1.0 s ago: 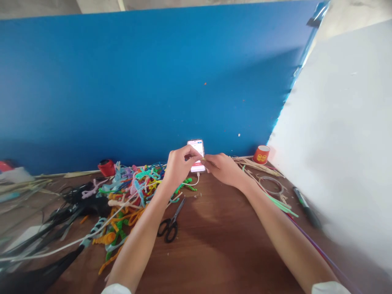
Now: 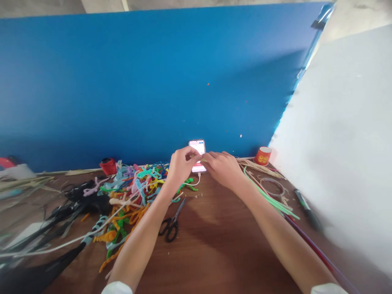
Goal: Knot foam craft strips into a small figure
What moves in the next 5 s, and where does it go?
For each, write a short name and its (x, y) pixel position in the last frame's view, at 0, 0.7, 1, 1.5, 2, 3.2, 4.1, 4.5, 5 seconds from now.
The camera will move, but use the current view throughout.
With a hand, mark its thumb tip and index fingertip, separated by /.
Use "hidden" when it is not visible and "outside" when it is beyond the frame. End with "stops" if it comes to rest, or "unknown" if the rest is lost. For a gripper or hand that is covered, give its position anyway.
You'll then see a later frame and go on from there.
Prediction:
pale yellow foam craft strips: (203, 158) (204, 155) (205, 157) (204, 156) (203, 156) (205, 155) (207, 155) (207, 155) (212, 155)

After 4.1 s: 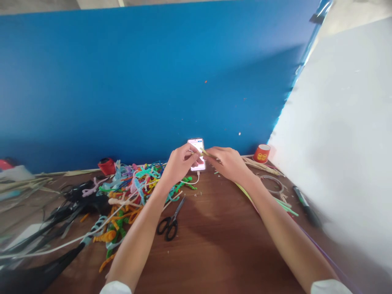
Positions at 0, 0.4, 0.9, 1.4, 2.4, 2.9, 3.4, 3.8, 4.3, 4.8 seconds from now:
pale yellow foam craft strips: (205, 154) (206, 153) (211, 153) (208, 152) (218, 150) (222, 148) (222, 149) (223, 148) (217, 151) (221, 151)
left hand: (201, 154)/(199, 157) (201, 152)/(201, 153) (200, 151)/(199, 153) (206, 157)/(203, 160) (205, 154)/(206, 161) (222, 176)/(213, 172) (229, 185)/(221, 182) (230, 189)/(225, 175) (234, 186)/(223, 176) (220, 182)/(220, 184)
right hand: (205, 156)/(205, 160) (205, 155)/(208, 163) (206, 154)/(204, 156) (205, 154)/(212, 162) (211, 149)/(204, 147) (215, 143)/(208, 146) (214, 144)/(207, 147) (214, 143)/(207, 146) (208, 148)/(201, 148) (212, 148)/(205, 149)

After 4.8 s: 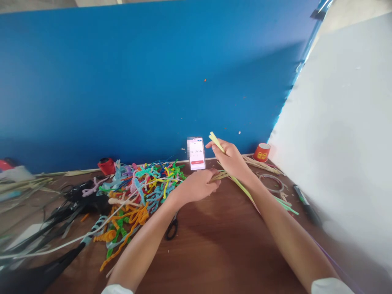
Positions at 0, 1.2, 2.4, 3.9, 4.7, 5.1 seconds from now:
pale yellow foam craft strips: (222, 150) (210, 158) (212, 165) (204, 157) stops
left hand: (221, 182)/(221, 184) (209, 158)/(207, 155) (207, 155)/(207, 159) (204, 155)/(203, 162) stops
right hand: (213, 147)/(206, 149) (208, 160)/(205, 166) (215, 163)/(208, 166) (206, 161)/(204, 165) (207, 160)/(210, 166) (208, 161)/(205, 161)

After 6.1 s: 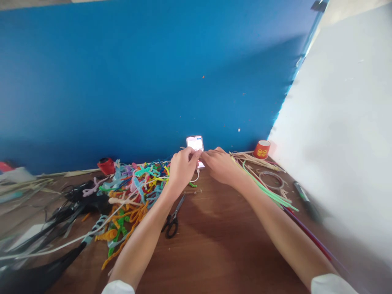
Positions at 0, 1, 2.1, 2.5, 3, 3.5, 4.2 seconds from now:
pale yellow foam craft strips: (202, 154) (203, 155) (207, 155) (204, 153) (205, 157) (208, 156) (210, 159)
left hand: (201, 150)/(198, 163) (201, 153)/(197, 163) (199, 151)/(200, 164) (197, 149)/(197, 162) (196, 160)/(197, 164) (199, 158)/(197, 168) (204, 161)/(198, 170)

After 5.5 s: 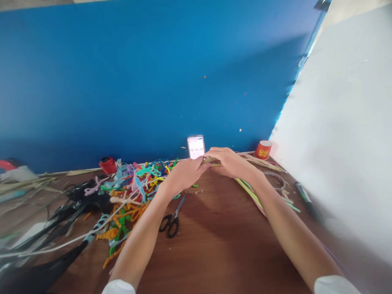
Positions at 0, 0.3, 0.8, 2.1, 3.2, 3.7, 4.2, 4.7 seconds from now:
pale yellow foam craft strips: (211, 162) (211, 162) (211, 159) (204, 152) (210, 163) (209, 164) (209, 154) (212, 156)
left hand: (208, 163)/(203, 167) (205, 163)/(202, 166) (199, 166)/(203, 166) (197, 158)/(197, 168) (211, 166)/(206, 176) (207, 167)/(206, 173) (205, 160)/(202, 168) (208, 162)/(205, 169)
right hand: (208, 165)/(201, 161) (207, 167)/(200, 159) (206, 164)/(204, 160) (212, 149)/(213, 156) (206, 156)/(217, 163) (206, 157)/(214, 166) (228, 139)/(229, 149) (215, 161)/(211, 159)

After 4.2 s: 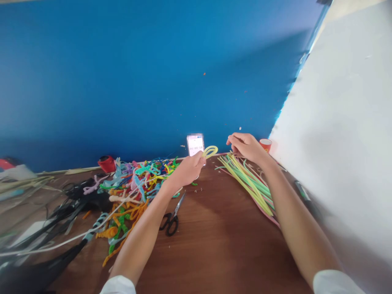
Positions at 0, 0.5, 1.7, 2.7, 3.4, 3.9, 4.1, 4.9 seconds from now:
pale yellow foam craft strips: (209, 152) (212, 154) (213, 159) (213, 156) (212, 152) (213, 153) (215, 150) (212, 157)
left hand: (205, 158)/(202, 166) (208, 160)/(204, 167) (205, 161)/(207, 168) (210, 158)/(211, 163) (215, 164)/(216, 163) (220, 163)/(221, 164) (215, 155)/(214, 165) (213, 162)/(211, 168)
right hand: (228, 137)/(229, 147) (215, 158)/(211, 157) (215, 160)/(216, 165) (205, 156)/(211, 162) (207, 156)/(211, 161) (208, 154)/(213, 161) (209, 152)/(216, 159) (211, 151)/(217, 155)

